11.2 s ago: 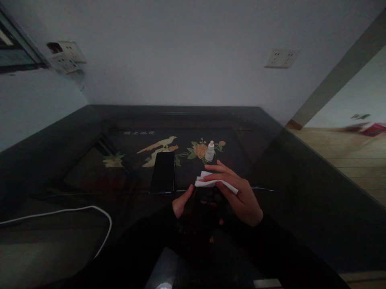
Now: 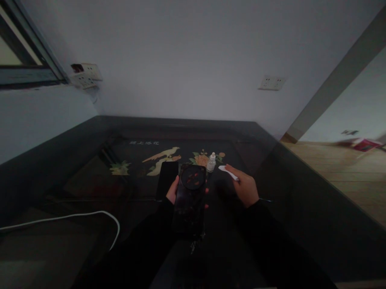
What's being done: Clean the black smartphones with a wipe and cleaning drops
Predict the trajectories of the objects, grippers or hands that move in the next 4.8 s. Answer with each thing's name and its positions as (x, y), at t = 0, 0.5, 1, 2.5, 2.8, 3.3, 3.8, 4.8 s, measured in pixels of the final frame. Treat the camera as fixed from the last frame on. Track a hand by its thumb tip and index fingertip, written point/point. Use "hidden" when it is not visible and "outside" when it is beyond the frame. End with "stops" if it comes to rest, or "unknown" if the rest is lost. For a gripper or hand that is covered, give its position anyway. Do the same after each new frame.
black smartphone with round camera and charm: (191, 197) (192, 201) (199, 187) (199, 168) stops
plain black smartphone: (167, 180) (167, 180) (167, 180) (173, 175) (186, 184) (190, 196) (185, 189) (192, 198)
white wipe: (229, 173) (219, 179) (219, 178) (217, 179) (213, 183) (218, 187) (219, 180) (190, 212)
left hand: (179, 175)/(199, 175) (179, 176)/(197, 174) (203, 176)/(193, 168) (179, 181)/(165, 159) (193, 184)/(175, 164) (187, 184)/(191, 176) (174, 180)/(186, 174) (179, 183)/(192, 177)
right hand: (235, 178)/(224, 167) (230, 185)/(215, 176) (227, 183)/(216, 175) (218, 181)/(212, 176) (217, 179)/(210, 175) (222, 179)/(214, 177) (222, 176)/(219, 174) (199, 225)/(180, 211)

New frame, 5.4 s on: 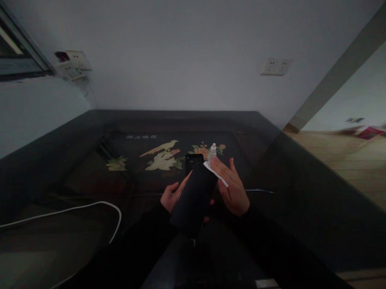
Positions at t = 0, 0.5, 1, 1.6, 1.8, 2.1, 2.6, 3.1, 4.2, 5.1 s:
plain black smartphone: (194, 198) (183, 184) (187, 189) (194, 199) (193, 203) (193, 204) (192, 207) (192, 206) hidden hidden
white wipe: (215, 173) (195, 211) (223, 173) (225, 171) (209, 176) (203, 178) (203, 181) (202, 183) (183, 221) (187, 221)
left hand: (180, 183)/(193, 173) (170, 178)/(182, 167) (176, 179)/(191, 171) (183, 185)/(194, 174) (183, 185)/(195, 175) (183, 184)/(195, 176) (182, 182)/(197, 177) (179, 178)/(194, 175) unknown
right hand: (220, 179)/(211, 161) (204, 219)/(184, 214) (233, 169)/(225, 166) (230, 171)/(220, 161) (211, 187)/(199, 171) (204, 192)/(193, 176) (203, 195)/(191, 179) (200, 201)/(187, 185) (190, 235)/(174, 217) (197, 232)/(178, 217)

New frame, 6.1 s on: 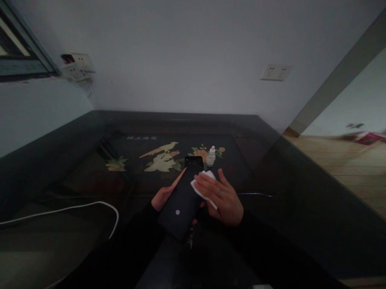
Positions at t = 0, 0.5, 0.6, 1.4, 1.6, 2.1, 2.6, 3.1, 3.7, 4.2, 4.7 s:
plain black smartphone: (184, 201) (185, 201) (185, 202) (188, 205) (189, 204) (189, 210) (190, 210) (187, 211) (186, 211) (187, 211) (187, 204)
white wipe: (204, 187) (208, 184) (206, 190) (207, 183) (192, 200) (200, 185) (202, 183) (202, 183) (196, 189) (198, 190) (186, 200)
right hand: (206, 204)/(191, 190) (207, 203)/(194, 188) (207, 205)/(193, 189) (207, 196)/(196, 180) (198, 210)/(184, 194) (201, 197)/(189, 181) (204, 193)/(193, 176) (201, 197)/(189, 181) (199, 202)/(185, 188) (197, 205)/(184, 189) (186, 219)/(171, 203)

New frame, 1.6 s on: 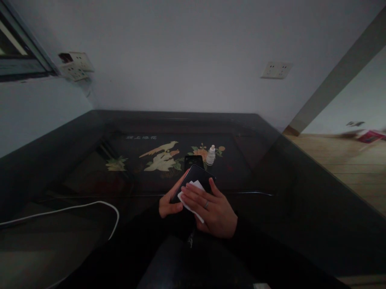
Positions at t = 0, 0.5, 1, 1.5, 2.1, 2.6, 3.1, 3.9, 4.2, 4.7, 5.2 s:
plain black smartphone: (189, 203) (189, 209) (190, 209) (187, 210) (186, 210) (187, 210) (187, 202) (183, 191) (185, 194) (184, 191) (177, 188)
white wipe: (192, 199) (200, 184) (202, 182) (202, 182) (197, 188) (198, 189) (186, 199) (167, 253) (211, 190) (173, 218) (181, 214)
left hand: (183, 205)/(189, 173) (187, 209)/(193, 177) (188, 217)/(192, 176) (173, 181)/(198, 178) (170, 179)/(198, 180) (170, 179)/(197, 178) (166, 176)/(192, 173) (167, 173)/(182, 165) (170, 175)/(184, 167) (165, 175)/(181, 169) (160, 173)/(182, 170)
right hand: (198, 209)/(184, 193) (201, 196)/(189, 180) (205, 191)/(193, 175) (202, 196)/(189, 180) (199, 201)/(185, 187) (197, 203)/(184, 188) (186, 218)/(171, 202) (177, 277)/(156, 252) (213, 197)/(200, 179) (179, 236)/(159, 221) (188, 228)/(169, 215)

